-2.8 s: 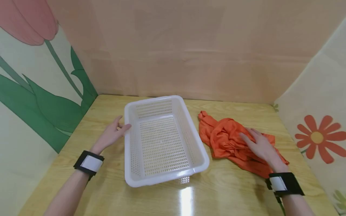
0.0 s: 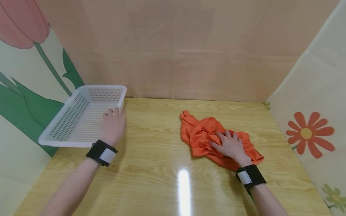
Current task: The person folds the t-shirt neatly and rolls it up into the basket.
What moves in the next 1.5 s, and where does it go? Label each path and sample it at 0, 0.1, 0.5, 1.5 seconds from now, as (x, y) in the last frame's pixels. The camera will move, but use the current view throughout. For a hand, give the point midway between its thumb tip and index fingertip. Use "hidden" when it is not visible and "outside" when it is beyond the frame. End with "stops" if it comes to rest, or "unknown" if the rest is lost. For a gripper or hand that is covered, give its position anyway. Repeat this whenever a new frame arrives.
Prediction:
orange t-shirt: (215, 140) (212, 141) (198, 147) (180, 121)
left hand: (135, 115) (148, 118) (184, 141) (118, 80)
right hand: (220, 138) (218, 137) (223, 131) (283, 107)

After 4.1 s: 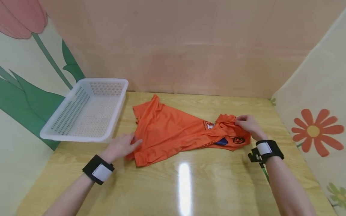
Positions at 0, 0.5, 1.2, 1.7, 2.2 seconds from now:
orange t-shirt: (184, 131) (183, 131) (184, 144) (192, 126) hidden
left hand: (147, 143) (149, 150) (144, 145) (139, 109) unknown
right hand: (244, 121) (254, 125) (249, 141) (266, 107) unknown

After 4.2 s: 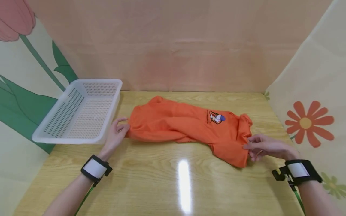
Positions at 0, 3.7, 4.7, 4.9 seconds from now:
orange t-shirt: (190, 124) hidden (187, 136) (187, 136)
left hand: (137, 122) (154, 144) stops

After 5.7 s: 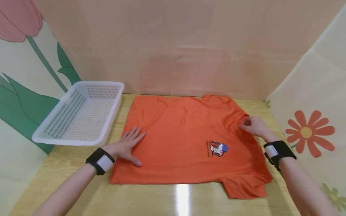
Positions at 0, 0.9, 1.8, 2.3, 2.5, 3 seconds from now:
left hand: (151, 149) (169, 160) (258, 204) (263, 209) (226, 166) (163, 130)
right hand: (250, 127) (269, 156) (269, 152) (270, 152) (270, 151) (245, 137)

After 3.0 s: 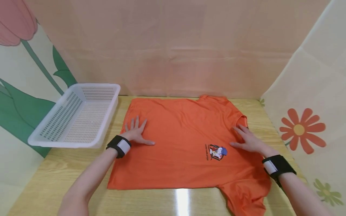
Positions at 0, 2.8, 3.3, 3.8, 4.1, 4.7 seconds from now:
left hand: (160, 130) (127, 180) (125, 183) (126, 181) (124, 185) (123, 160)
right hand: (240, 136) (281, 191) (281, 191) (282, 191) (282, 192) (282, 174)

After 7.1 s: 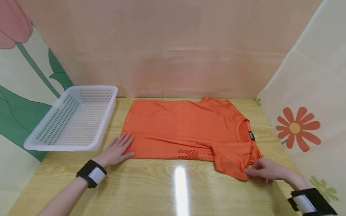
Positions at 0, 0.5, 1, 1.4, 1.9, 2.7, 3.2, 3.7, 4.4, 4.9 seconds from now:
left hand: (142, 145) (141, 145) (142, 145) (148, 143) (217, 137) (223, 124) (214, 123) (214, 131) (189, 142) (187, 141)
right hand: (260, 177) (252, 157) (237, 118) (240, 122) (254, 140) (261, 147) (262, 147) (244, 123) (232, 118) (236, 117)

